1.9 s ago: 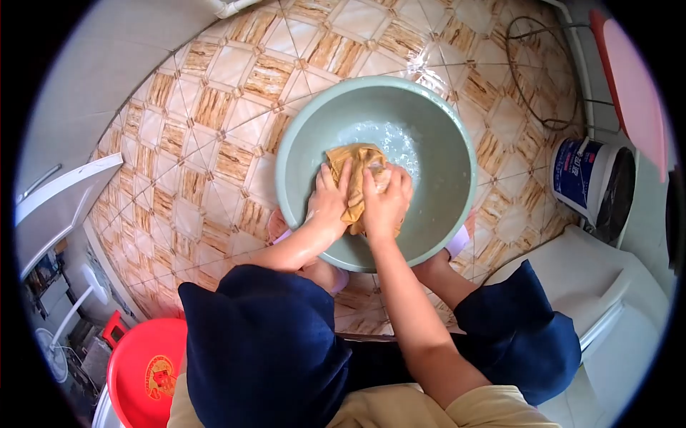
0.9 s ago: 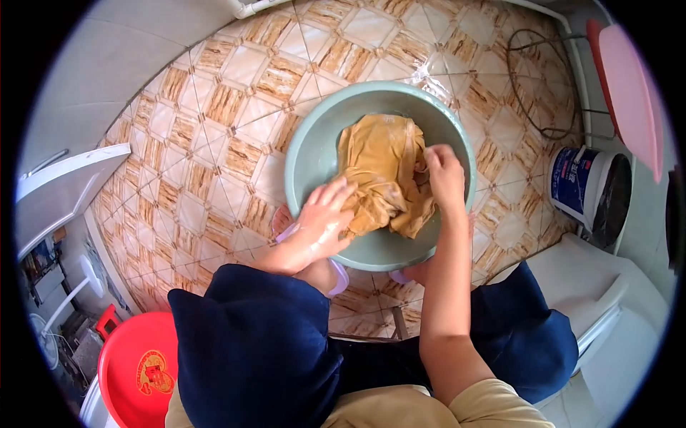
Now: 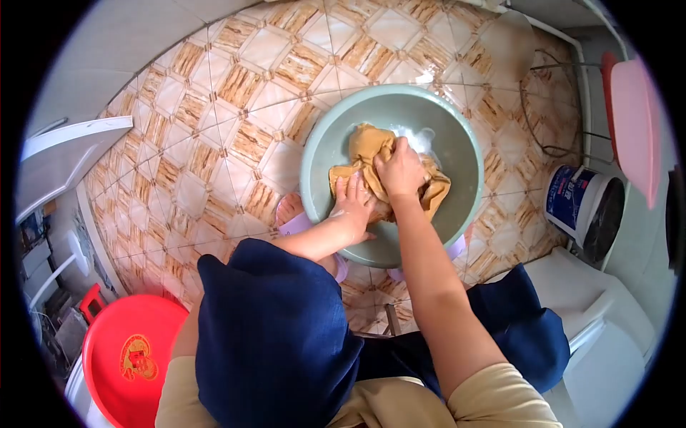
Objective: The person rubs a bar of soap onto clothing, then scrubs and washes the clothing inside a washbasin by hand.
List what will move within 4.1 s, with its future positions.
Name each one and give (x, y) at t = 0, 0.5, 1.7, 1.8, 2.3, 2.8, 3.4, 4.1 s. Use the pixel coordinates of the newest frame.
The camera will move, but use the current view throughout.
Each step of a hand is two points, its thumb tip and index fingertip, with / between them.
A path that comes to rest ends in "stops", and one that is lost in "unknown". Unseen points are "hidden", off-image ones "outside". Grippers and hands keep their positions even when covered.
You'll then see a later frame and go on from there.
mustard-yellow garment: (383, 174) (385, 177) (397, 177) (399, 178) (387, 183) (373, 188) (374, 181) (384, 179)
left hand: (371, 237)/(372, 193) (363, 237)/(368, 196) (373, 235)/(369, 213) (375, 233)/(362, 226) (387, 163)/(400, 165) (373, 200)/(370, 180) (365, 230)/(375, 210) (367, 219)/(383, 196)
right hand: (378, 159)/(391, 153) (380, 149)/(393, 145) (420, 142)/(416, 137) (445, 153)/(442, 144) (399, 248)/(385, 237) (373, 148)/(392, 135) (363, 166)/(373, 167) (380, 134)/(386, 145)

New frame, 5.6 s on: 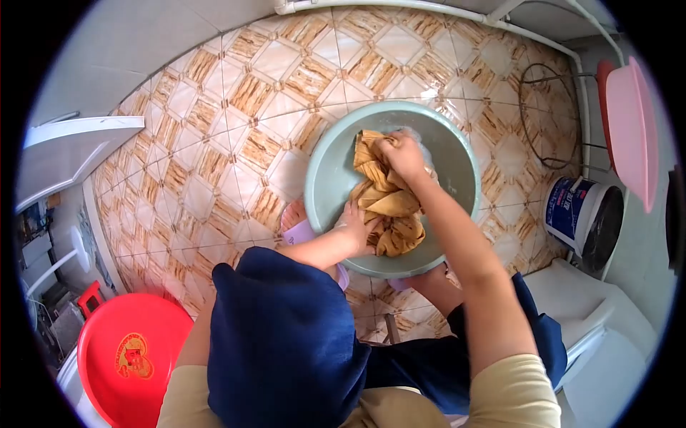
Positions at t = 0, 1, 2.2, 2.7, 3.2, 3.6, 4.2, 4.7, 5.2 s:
mustard-yellow garment: (388, 195) (396, 196) (390, 178) (392, 201) (379, 193) (386, 191) (386, 195) (392, 205) (393, 202)
right hand: (380, 147)/(387, 137) (390, 153)/(396, 144) (433, 148)/(416, 151) (430, 191)/(411, 182) (369, 208)/(408, 136) (411, 186)/(406, 165) (397, 155)/(426, 150) (364, 206)/(360, 190) (363, 199)/(368, 184)

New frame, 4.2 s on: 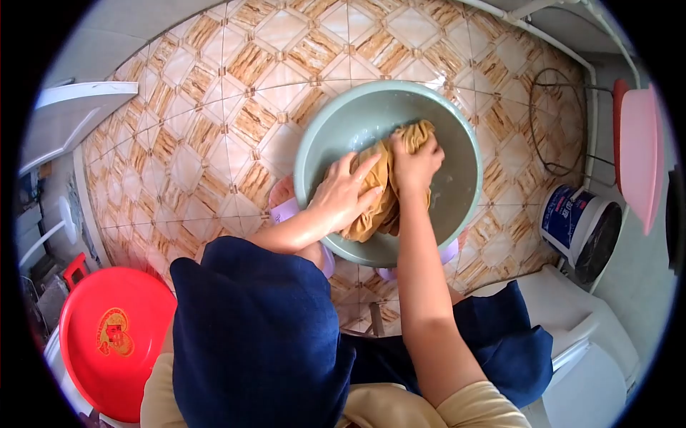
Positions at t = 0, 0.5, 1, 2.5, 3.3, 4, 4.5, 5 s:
mustard-yellow garment: (384, 180) (389, 191) (390, 187) (403, 194) (396, 182) (391, 194) (386, 165) (389, 179)
left hand: (376, 192)/(374, 156) (373, 238)/(376, 207) (370, 239)/(376, 199) (366, 234)/(366, 201) (370, 205)/(368, 170) (380, 213)/(372, 151) (363, 185)/(373, 147) (337, 226)/(374, 207)
right hand: (399, 139)/(430, 137) (360, 189)/(357, 171) (359, 181)/(366, 166) (361, 174)/(365, 168) (406, 123)/(411, 130) (417, 163)/(427, 156) (407, 134)/(412, 137) (440, 162)/(436, 159)

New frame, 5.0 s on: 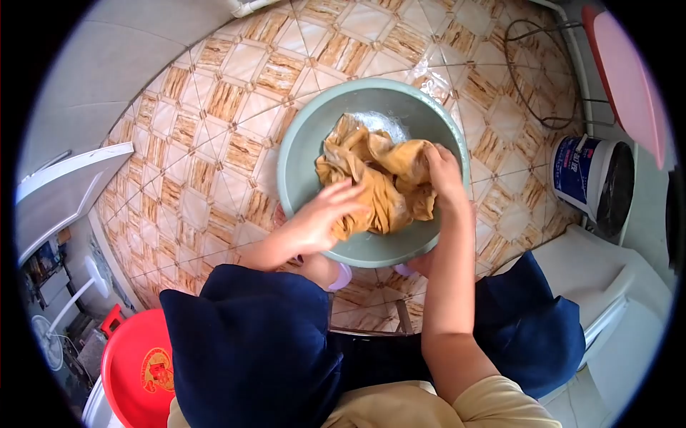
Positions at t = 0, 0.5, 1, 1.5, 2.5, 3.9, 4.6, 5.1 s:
mustard-yellow garment: (375, 177) (364, 166) (367, 164) (365, 162) (367, 176) (367, 184) (376, 184) (369, 185)
left hand: (334, 233)/(365, 208) (364, 230)/(364, 200) (361, 228)/(365, 203) (343, 184)/(342, 173) (366, 200)/(339, 146) (374, 244)/(373, 206) (372, 242)/(371, 205) (366, 247)/(370, 204)
right hand: (423, 147)/(421, 145) (374, 133)/(378, 121) (373, 142)/(381, 132) (378, 132)/(381, 120) (370, 131)/(375, 135) (360, 160)/(362, 151) (359, 165)/(365, 162) (367, 176)/(377, 158)

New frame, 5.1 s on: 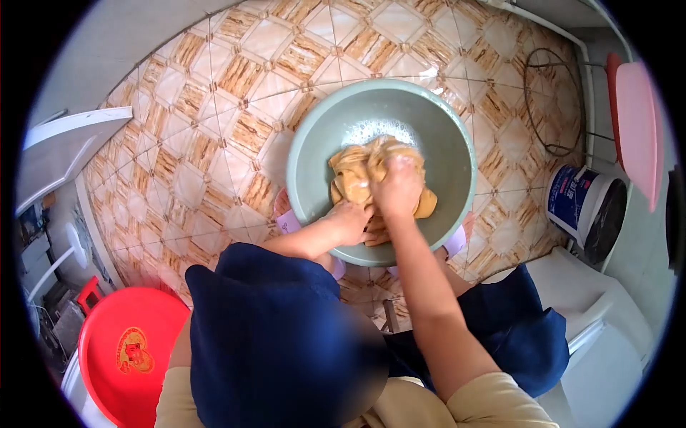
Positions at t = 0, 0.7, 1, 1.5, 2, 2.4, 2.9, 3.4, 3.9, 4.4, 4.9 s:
mustard-yellow garment: (377, 184) (382, 165) (385, 172) (378, 185) (381, 183) (379, 181) (384, 180) (395, 172) (373, 173) stops
left hand: (367, 245)/(374, 203) (375, 212)/(381, 180) (355, 136)/(343, 124) (373, 197)/(354, 150) (359, 220)/(372, 188) (357, 220)/(365, 192) (359, 224)/(366, 195) (350, 191)/(354, 177) (368, 245)/(379, 206) (373, 244)/(380, 211) (371, 243)/(379, 212)
right hand: (378, 175)/(391, 158) (385, 137)/(401, 133) (437, 165)/(444, 161) (407, 157)/(410, 156) (405, 140)/(408, 139) (386, 143)/(394, 141) (388, 143)/(395, 148) (461, 143)/(445, 141) (382, 136)/(397, 130) (361, 150)/(373, 136) (362, 139)/(377, 136)

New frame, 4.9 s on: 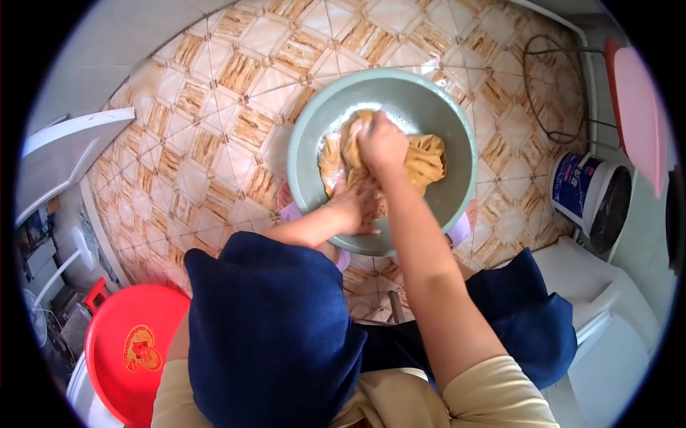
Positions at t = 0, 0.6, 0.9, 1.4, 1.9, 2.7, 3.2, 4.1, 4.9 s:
mustard-yellow garment: (373, 163) (376, 153) (382, 162) (376, 175) (376, 180) (376, 168) (385, 161) (376, 155) (372, 158)
left hand: (374, 233)/(381, 202) (378, 215)/(381, 186) (346, 127)/(333, 124) (373, 209)/(356, 138) (358, 172)/(352, 174) (358, 223)/(365, 180) (365, 215)/(379, 179) (347, 105)/(359, 118) (352, 180)/(350, 168)
right hand: (362, 129)/(377, 126) (375, 118)/(381, 115) (431, 149)/(439, 148) (398, 160)/(411, 144) (394, 144)/(395, 151) (398, 120)/(402, 126) (400, 116)/(408, 110) (437, 130)/(419, 135) (386, 136)/(392, 147)

